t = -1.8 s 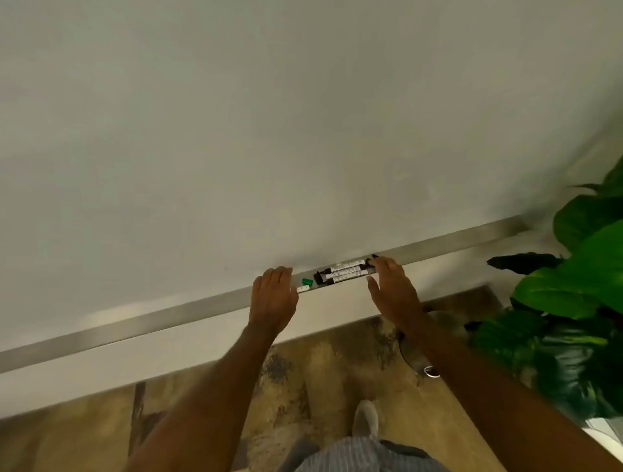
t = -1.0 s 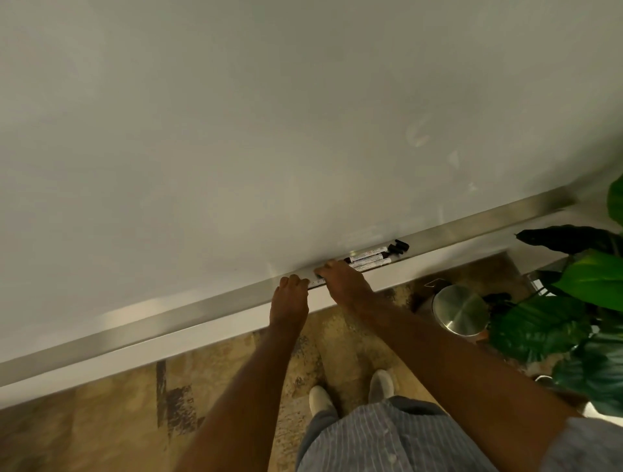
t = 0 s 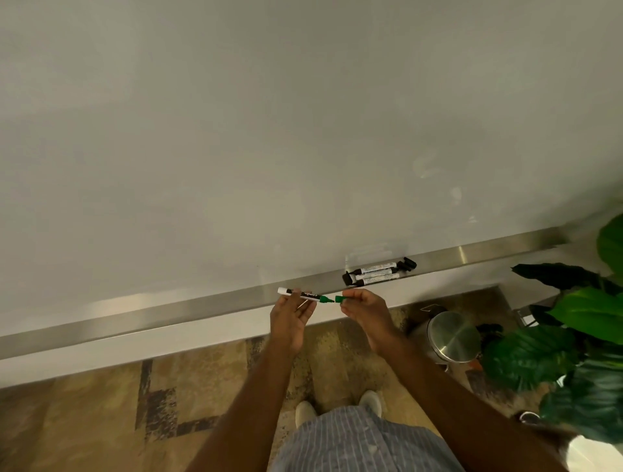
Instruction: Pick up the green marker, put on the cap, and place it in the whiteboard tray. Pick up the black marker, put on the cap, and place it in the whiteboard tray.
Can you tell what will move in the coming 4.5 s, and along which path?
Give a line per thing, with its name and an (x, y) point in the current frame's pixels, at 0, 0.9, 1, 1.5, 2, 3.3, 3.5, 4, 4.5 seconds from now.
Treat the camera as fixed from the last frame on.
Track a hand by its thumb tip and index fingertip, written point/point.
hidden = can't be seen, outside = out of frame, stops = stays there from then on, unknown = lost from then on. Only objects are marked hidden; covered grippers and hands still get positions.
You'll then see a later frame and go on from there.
green marker: (305, 295) (320, 299) (327, 298) (372, 280) (448, 252) stops
green marker cap: (340, 299) (343, 303) (347, 303) hidden hidden (466, 258) stops
black marker: (378, 279) (378, 279) (378, 279) (378, 279) (378, 279) (372, 282) (365, 281) (355, 288) (350, 289)
black marker cap: (348, 278) (348, 278) (348, 278) hidden hidden (329, 286) (325, 287) (328, 293) (331, 291)
left hand: (301, 293)/(302, 293) (317, 296)/(320, 296) (321, 294)/(325, 294) (370, 283)/(373, 281) (348, 276)/(346, 278) (330, 289)/(330, 284) (325, 290)/(326, 286) (329, 296)/(331, 291) (327, 284)/(327, 290)
right hand: (343, 304)/(343, 295) (349, 309)/(348, 299) (352, 307)/(351, 297) (380, 282)/(370, 275) (449, 258)/(447, 251) (377, 282)/(373, 270) (371, 281)/(364, 272) (360, 291)/(353, 282) (358, 290)/(353, 282)

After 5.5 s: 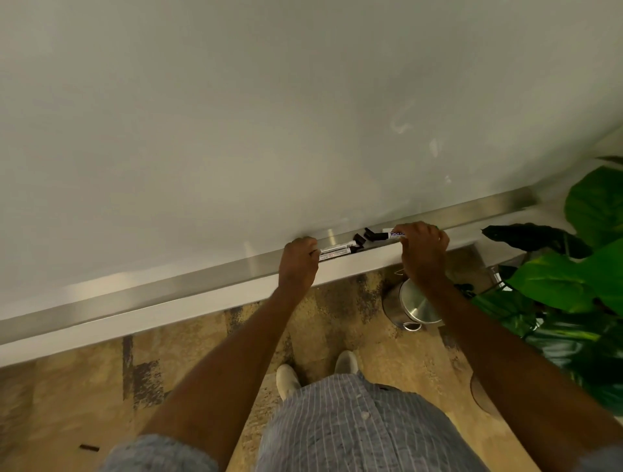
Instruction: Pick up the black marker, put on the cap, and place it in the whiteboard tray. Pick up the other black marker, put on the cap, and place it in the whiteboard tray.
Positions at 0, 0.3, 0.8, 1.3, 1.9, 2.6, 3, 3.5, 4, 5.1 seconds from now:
black marker: (329, 248) (329, 248) (329, 248) (336, 249) (302, 251) (279, 270) (284, 272) (298, 263) (324, 254) (404, 226)
black marker cap: (359, 239) (359, 239) (359, 239) (358, 238) (347, 246) (305, 274) (309, 275) (324, 265) (353, 258) (427, 224)
left hand: (314, 250)/(316, 257) (327, 251)/(331, 247) (322, 253)/(328, 247) (322, 250)/(326, 246) (304, 253)/(305, 251) (278, 273)/(277, 273) (267, 271)/(270, 272) (282, 264)/(284, 263) (313, 249)/(317, 250) (331, 257)/(335, 251)
right hand: (407, 245)/(400, 232) (408, 243)/(401, 234) (372, 232)/(372, 231) (359, 234)/(363, 235) (348, 244)/(346, 236) (313, 282)/(310, 272) (315, 281)/(313, 270) (328, 270)/(325, 263) (347, 261)/(341, 253) (383, 232)/(382, 227)

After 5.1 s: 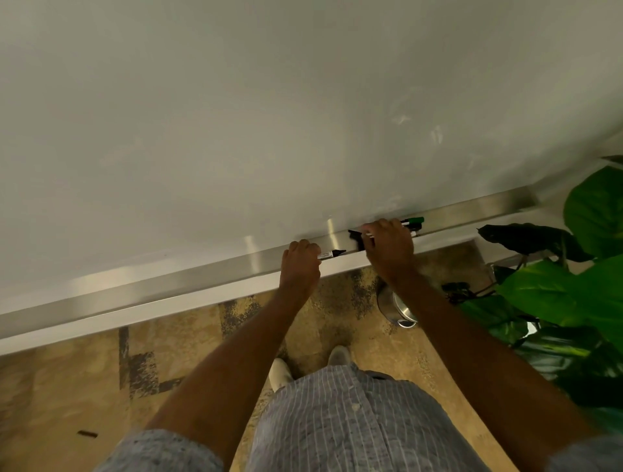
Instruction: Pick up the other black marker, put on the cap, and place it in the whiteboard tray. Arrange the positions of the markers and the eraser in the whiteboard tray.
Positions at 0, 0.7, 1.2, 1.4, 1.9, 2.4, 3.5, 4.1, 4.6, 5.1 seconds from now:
green marker: (404, 223) (404, 223) (404, 223) (404, 223) (404, 223) (404, 223) (404, 223) (388, 226) (390, 228) (312, 244)
black marker: (325, 256) (304, 253) (283, 266) (273, 271) (237, 279) (236, 275) (311, 257) (308, 256) (306, 256) (275, 263)
black marker cap: (355, 236) (341, 244) (314, 259) (298, 265) (258, 272) (257, 269) (328, 255) (325, 253) (322, 254) (292, 261)
left hand: (313, 261)/(317, 254) (287, 264)/(297, 252) (266, 276)/(278, 267) (261, 276)/(270, 272) (220, 285)/(231, 287) (216, 282)/(232, 272) (290, 261)/(305, 256) (291, 261)/(303, 256) (289, 261)/(301, 256) (254, 271)/(269, 264)
right hand: (366, 235)/(366, 230) (335, 249)/(336, 241) (313, 267)/(311, 255) (298, 272)/(295, 260) (256, 277)/(254, 266) (256, 274)/(256, 263) (391, 253)/(389, 233) (396, 235)/(392, 220) (391, 240)/(394, 225) (309, 247)/(306, 240)

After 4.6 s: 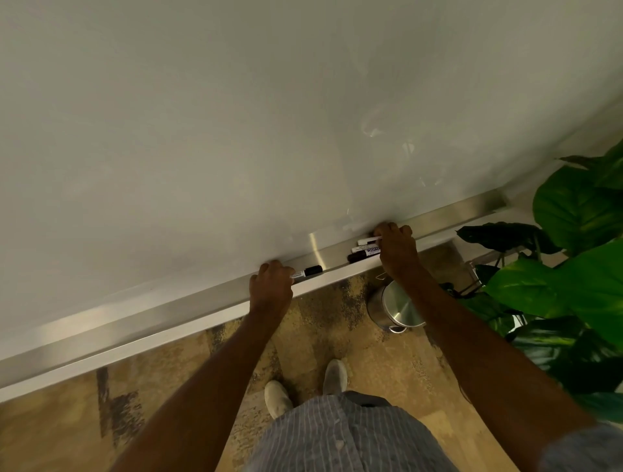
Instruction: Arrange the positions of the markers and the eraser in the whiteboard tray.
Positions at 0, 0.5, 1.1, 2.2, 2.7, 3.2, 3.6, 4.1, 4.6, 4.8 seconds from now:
green marker: (376, 238) (301, 262) (235, 294) (244, 287) (249, 286) (248, 286) (237, 291) stops
green marker cap: hidden hidden hidden (262, 283) (265, 282) (266, 282) (255, 285) stops
black marker: (372, 251) (372, 251) (372, 251) (372, 251) (374, 253) (351, 257) (288, 278) (274, 283) (280, 269) (278, 271)
black marker cap: (356, 256) (356, 256) (356, 256) (356, 256) (355, 257) (336, 262) (276, 282) (261, 287) (291, 256) (299, 260)
black marker: (368, 246) (368, 246) (368, 246) (368, 246) (376, 245) (343, 258) (317, 269) (284, 282) (277, 287) (277, 287)
black marker cap: (398, 238) (398, 238) (398, 238) (398, 238) (399, 240) (368, 252) (342, 262) (310, 274) (306, 276) (305, 276)
black marker: (297, 274) (266, 285) (224, 305) (245, 295) (243, 296) (243, 297) (232, 301) stops
black marker cap: (313, 271) (283, 281) (241, 299) (260, 292) (263, 291) (263, 291) (253, 294) (247, 296) stops
left hand: (281, 282)/(292, 275) (246, 295)/(260, 286) (214, 308)/(215, 302) (240, 298)/(243, 287) (249, 293)/(249, 286) (248, 293)/(249, 285) (237, 297)/(239, 291) (234, 298)/(234, 291) stops
right hand: (379, 251)/(381, 236) (300, 265)/(297, 259) (250, 293)/(236, 286) (304, 261)/(299, 266) (367, 264)/(364, 246) (346, 257)/(344, 252) (288, 279)/(280, 274) (268, 285)/(265, 281) (280, 267)/(281, 259) (283, 270)/(287, 261)

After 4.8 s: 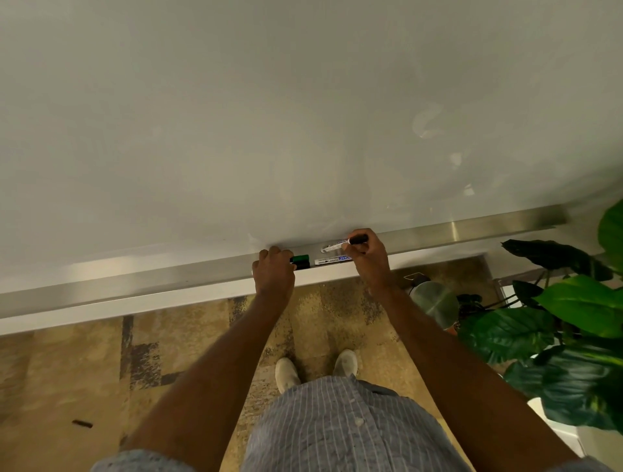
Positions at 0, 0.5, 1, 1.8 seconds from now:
green marker: (286, 260) (286, 259) (282, 260) (233, 270)
green marker cap: (301, 258) (301, 258) (296, 259) (247, 267)
black marker: (341, 245) (339, 252) (328, 256) (279, 263)
black marker: (337, 260) (337, 260) (330, 261) (279, 270)
black marker: (287, 267) (287, 267) (285, 267) (236, 276)
black marker cap: (303, 265) (302, 265) (299, 266) (250, 273)
left hand: (290, 264)/(288, 256) (290, 264)/(288, 256) (288, 266)/(286, 256) (236, 274)/(240, 266)
right hand: (344, 245)/(349, 237) (358, 245)/(351, 246) (349, 253)/(339, 247) (301, 273)/(294, 255)

